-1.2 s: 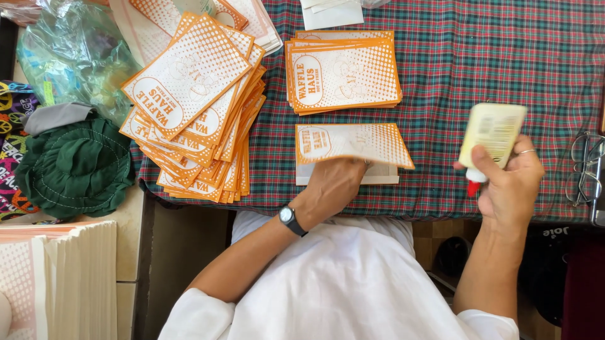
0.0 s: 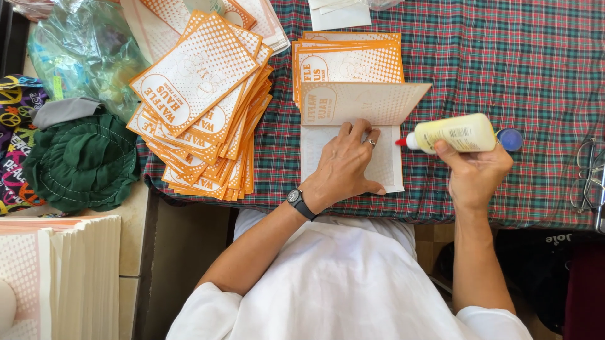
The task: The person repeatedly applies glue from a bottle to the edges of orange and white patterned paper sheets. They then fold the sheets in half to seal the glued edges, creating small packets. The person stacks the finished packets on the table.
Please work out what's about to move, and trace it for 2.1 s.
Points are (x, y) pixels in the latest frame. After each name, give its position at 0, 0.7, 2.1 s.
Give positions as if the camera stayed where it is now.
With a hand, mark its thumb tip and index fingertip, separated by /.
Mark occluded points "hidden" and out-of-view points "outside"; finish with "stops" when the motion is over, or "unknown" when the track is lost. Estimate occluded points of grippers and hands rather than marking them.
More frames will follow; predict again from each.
glue bottle with red tip: (454, 134) (469, 176) (478, 153)
left hand: (383, 195)/(373, 137) (382, 182)/(373, 140) (372, 182)/(366, 169)
right hand: (437, 139)/(456, 126) (454, 183)/(472, 166) (490, 147)/(519, 121)

